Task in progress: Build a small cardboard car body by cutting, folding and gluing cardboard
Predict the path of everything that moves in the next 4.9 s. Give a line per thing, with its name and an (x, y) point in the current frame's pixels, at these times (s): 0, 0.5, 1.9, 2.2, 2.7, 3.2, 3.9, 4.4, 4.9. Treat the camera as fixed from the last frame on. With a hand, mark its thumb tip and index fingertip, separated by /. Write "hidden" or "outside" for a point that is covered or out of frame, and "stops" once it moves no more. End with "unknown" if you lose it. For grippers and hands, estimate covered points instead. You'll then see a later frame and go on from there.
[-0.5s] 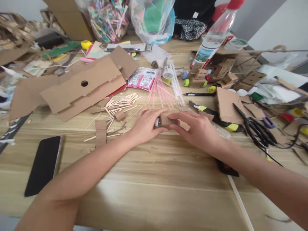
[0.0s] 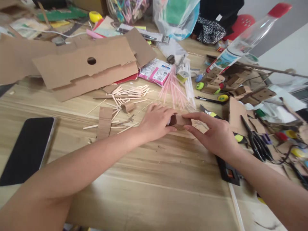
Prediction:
small cardboard car body with white wheels: (180, 121) (182, 122) (186, 120) (197, 126) (204, 129) (205, 129) (211, 128) (211, 129) (202, 126)
left hand: (174, 128)/(176, 115) (177, 128)/(178, 116) (186, 129)/(184, 118) (203, 140)/(196, 120) (212, 138)/(197, 134) (209, 132)/(199, 132) (212, 133)/(198, 131) (209, 132)/(193, 125) (198, 132)/(194, 115)
right hand: (184, 124)/(181, 119) (185, 125)/(181, 120) (192, 130)/(196, 108) (202, 137)/(212, 118) (211, 136)/(214, 118) (209, 131)/(209, 120) (221, 134)/(226, 125) (231, 138)/(228, 131) (217, 134)/(220, 119)

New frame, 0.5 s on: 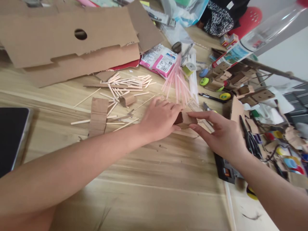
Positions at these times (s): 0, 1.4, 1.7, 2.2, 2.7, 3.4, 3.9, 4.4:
small cardboard car body with white wheels: (186, 119) (193, 119) (210, 127) (221, 132) (220, 131) (230, 132) (230, 132) (216, 128)
left hand: (178, 126)/(180, 112) (193, 128)/(188, 116) (219, 144)/(205, 119) (235, 145)/(209, 136) (229, 137)/(209, 133) (235, 139)/(210, 133) (230, 137)/(203, 126) (209, 134)/(205, 113)
right hand: (189, 123)/(185, 117) (200, 130)/(208, 106) (214, 139)/(234, 121) (225, 140)/(236, 121) (223, 134)/(229, 122) (242, 140)/(253, 130) (253, 145)/(257, 138) (233, 138)/(243, 122)

